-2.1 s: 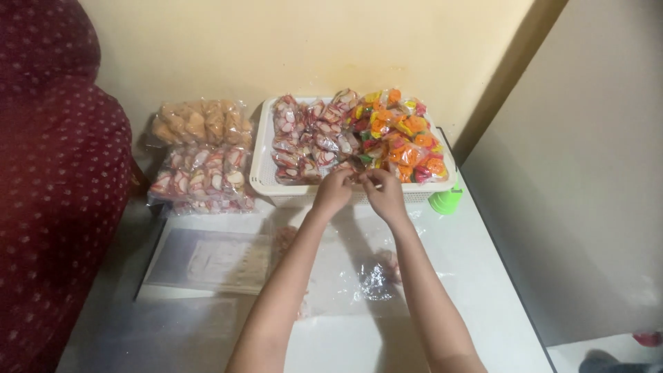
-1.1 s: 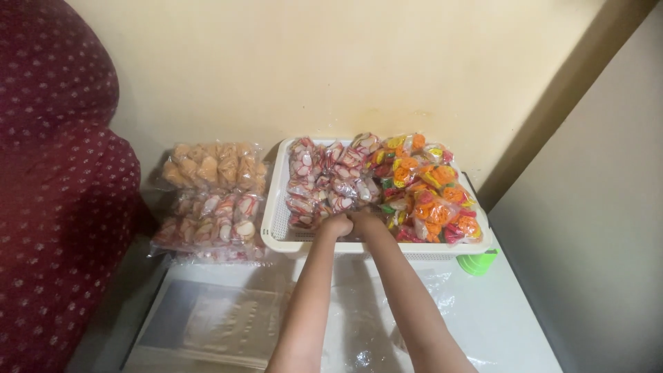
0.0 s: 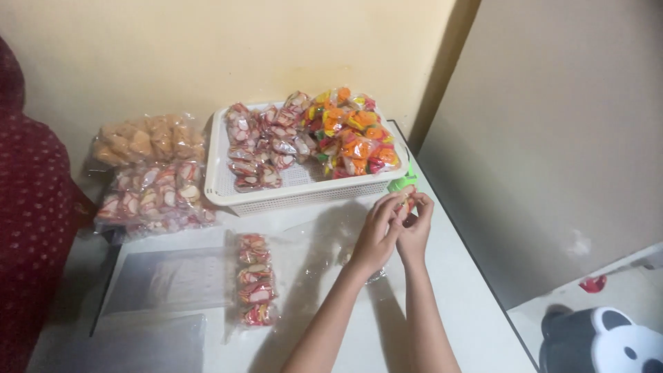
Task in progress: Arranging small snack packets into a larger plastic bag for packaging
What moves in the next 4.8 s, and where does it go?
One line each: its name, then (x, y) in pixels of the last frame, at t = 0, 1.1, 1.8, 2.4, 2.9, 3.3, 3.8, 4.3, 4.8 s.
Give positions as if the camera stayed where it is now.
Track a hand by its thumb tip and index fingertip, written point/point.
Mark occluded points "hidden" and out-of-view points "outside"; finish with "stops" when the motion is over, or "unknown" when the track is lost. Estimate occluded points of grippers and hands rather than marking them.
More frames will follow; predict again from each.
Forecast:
large clear plastic bag with snack packets: (309, 278) (320, 269) (321, 267) (320, 265) (320, 265) (320, 265) (320, 265) (316, 266) (322, 264)
small red-and-white snack packet: (406, 203) (384, 251) (365, 257) stops
small red-and-white snack packet: (268, 177) (268, 177) (268, 177) (268, 177) (264, 186) (275, 188) (296, 167) (422, 221) (403, 242)
left hand: (401, 214)/(407, 195) (365, 247)/(363, 230) (359, 248)/(360, 231) (273, 186)/(276, 183) (262, 165)/(258, 178) (280, 167)/(268, 178) (286, 172)/(289, 158) (361, 288)/(358, 248) (348, 251)/(346, 243)
right hand: (391, 208)/(416, 195) (397, 242)/(396, 245) (414, 235)/(412, 226) (335, 177)/(331, 171) (252, 192)/(260, 172) (274, 198)/(281, 180) (294, 176)/(290, 156) (423, 222)/(437, 216) (395, 225)/(408, 226)

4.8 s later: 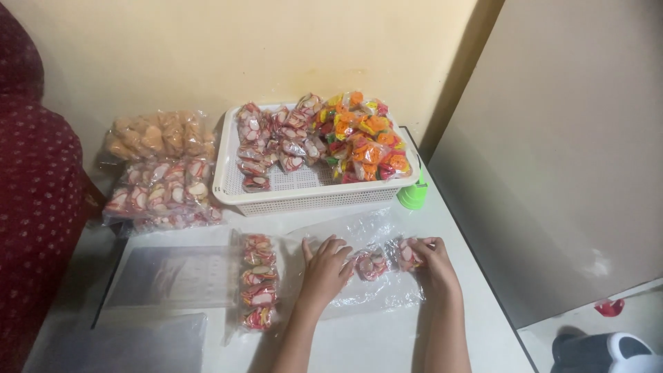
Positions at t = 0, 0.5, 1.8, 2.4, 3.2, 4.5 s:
small red-and-white snack packet: (371, 264) (366, 271) (339, 242) stops
small red-and-white snack packet: (410, 254) (398, 286) (353, 278) stops
small red-and-white snack packet: (255, 183) (255, 183) (255, 183) (255, 183) (267, 185) (289, 152)
left hand: (354, 261)/(352, 252) (350, 261)/(354, 257) (353, 259)/(355, 254) (297, 199)/(302, 194) (263, 183)/(262, 183) (266, 160)/(273, 148)
right hand: (404, 237)/(416, 238) (397, 273)/(402, 273) (401, 253)/(396, 241) (329, 204)/(323, 200) (261, 202)/(270, 181) (286, 153)/(291, 142)

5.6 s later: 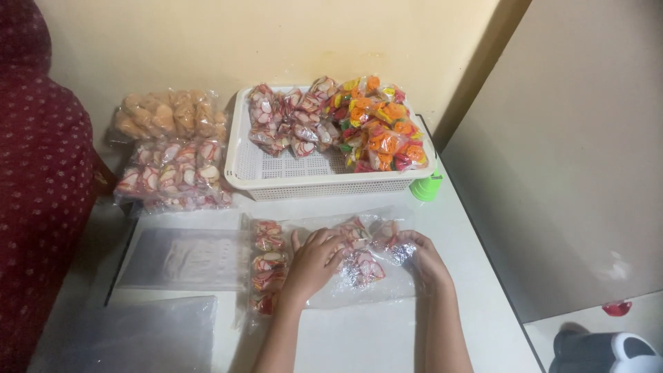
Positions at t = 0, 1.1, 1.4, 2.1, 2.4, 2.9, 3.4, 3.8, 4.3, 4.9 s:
small red-and-white snack packet: (393, 242) (387, 238) (387, 238) (387, 238) (387, 238) (387, 238) (387, 238) (384, 235) (381, 226) (381, 226)
small red-and-white snack packet: hidden hidden hidden (283, 171) (313, 157) (452, 221) (414, 252) (402, 259) (394, 261) (374, 264)
left hand: (344, 249)/(346, 241) (325, 219)/(332, 213) (287, 157)/(291, 155) (290, 146)/(283, 150) (279, 148)/(284, 146) (353, 262)/(350, 239) (352, 255)/(353, 242) (351, 256)/(353, 243) (349, 256)/(352, 244) (287, 240)/(276, 224)
right hand: (393, 235)/(395, 240) (397, 199)/(395, 195) (324, 158)/(321, 154) (281, 178)/(290, 171) (302, 164)/(308, 142) (445, 216)/(465, 212) (418, 242)/(419, 240) (401, 247)/(408, 255) (400, 244)/(398, 265) (389, 209)/(384, 199)

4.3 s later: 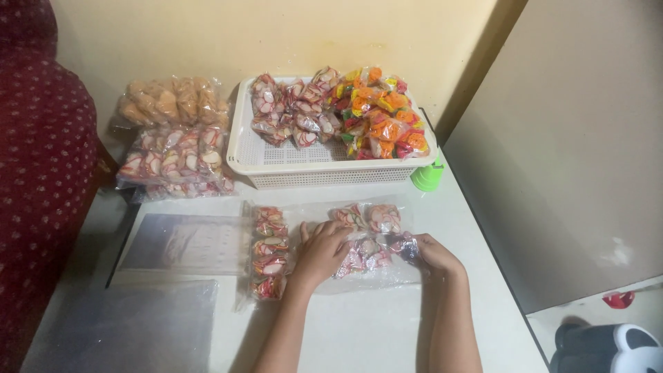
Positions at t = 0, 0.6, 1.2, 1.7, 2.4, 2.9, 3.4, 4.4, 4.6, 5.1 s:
large clear plastic bag with snack packets: (337, 249) (332, 246) (333, 249) (353, 265) (351, 279) (338, 274) (352, 285) (345, 287) (343, 286) (340, 284)
small red-and-white snack packet: (322, 240) (322, 240) (316, 242) (332, 245) (333, 255) (327, 253) (341, 252) stops
small red-and-white snack packet: (348, 217) (348, 217) (352, 222) (377, 245) (373, 265) (368, 263) (377, 269) (370, 282) stops
small red-and-white snack packet: (352, 257) (352, 257) (344, 260) (348, 275) (335, 288) (332, 286) (336, 284) (329, 281) stops
small red-and-white snack packet: (383, 218) (383, 218) hidden hidden (401, 311) (390, 309) (394, 320) (366, 335) stops
small red-and-white snack packet: (394, 250) (374, 253) (375, 257) (377, 292) (356, 318) (350, 317) (344, 318) hidden hidden hidden
left hand: (349, 242)/(352, 232) (287, 225)/(276, 210) (306, 223)/(294, 208) (328, 223)/(332, 211) (310, 242)/(311, 224) (301, 244)/(281, 224) (319, 234)/(301, 210) (365, 316)/(371, 278) (366, 344)/(370, 305) (356, 325)/(363, 305)
right hand: (401, 234)/(398, 255) (390, 198)/(385, 189) (381, 210)/(379, 208) (410, 249)/(409, 249) (404, 255)/(406, 249) (372, 235)/(371, 235) (388, 246)/(386, 251) (410, 253)/(406, 253) (380, 269)/(375, 268) (363, 285)/(360, 282)

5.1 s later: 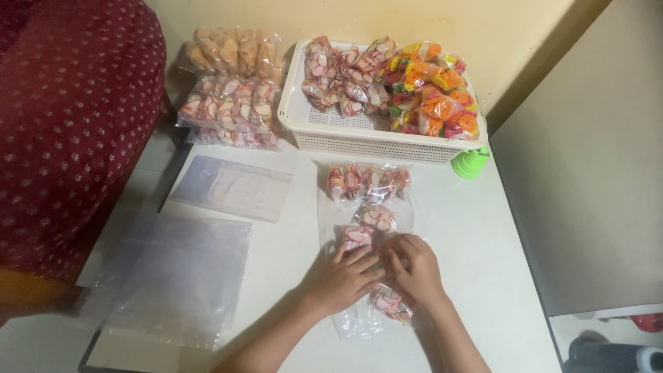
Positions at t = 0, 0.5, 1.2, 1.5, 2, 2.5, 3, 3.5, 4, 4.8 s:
small red-and-white snack packet: (376, 218) (376, 218) (376, 218) (376, 218) (376, 218) (376, 218) (376, 218) (376, 218) (376, 218) (363, 215)
small red-and-white snack packet: (356, 239) (356, 239) (345, 234) (340, 232) (351, 211) (350, 210) (347, 204) (344, 201) hidden hidden
left hand: (377, 287)/(386, 270) (362, 261)/(375, 252) (384, 280)/(392, 265) (328, 192)/(329, 175) (330, 190)/(332, 178) (337, 195)/(338, 181) (349, 204)/(344, 183) (353, 199)/(342, 180) (347, 201)/(353, 189) (346, 205)/(352, 190)
right hand: (391, 251)/(388, 248) (362, 316)/(369, 322) (353, 266)/(356, 240) (350, 246)/(347, 228) (339, 215)/(350, 210) (341, 214)/(347, 210) (345, 227)/(351, 208) (347, 222)/(349, 214) (346, 226)/(345, 217) (345, 249)/(351, 212)

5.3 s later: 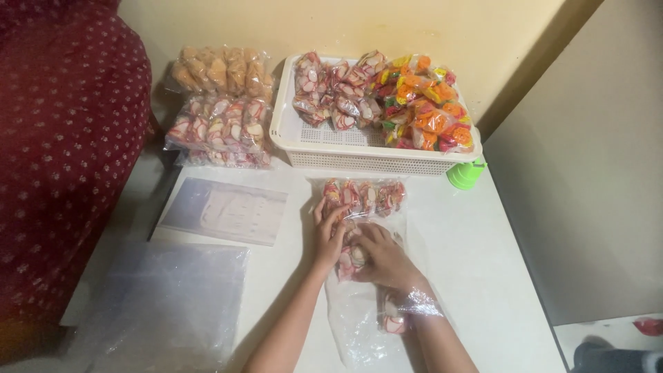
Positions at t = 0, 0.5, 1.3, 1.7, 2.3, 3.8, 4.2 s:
small red-and-white snack packet: (393, 313) (393, 313) (393, 313) (393, 313) (393, 313) (377, 278) (375, 274)
left hand: (343, 221)/(349, 206) (343, 222)/(349, 207) (346, 224)/(362, 216) stops
right hand: (351, 278)/(349, 246) (351, 252)/(357, 228) (349, 234)/(355, 215) (352, 235)/(361, 208) (367, 321)/(359, 267) (358, 246)/(372, 214) (359, 234)/(375, 218)

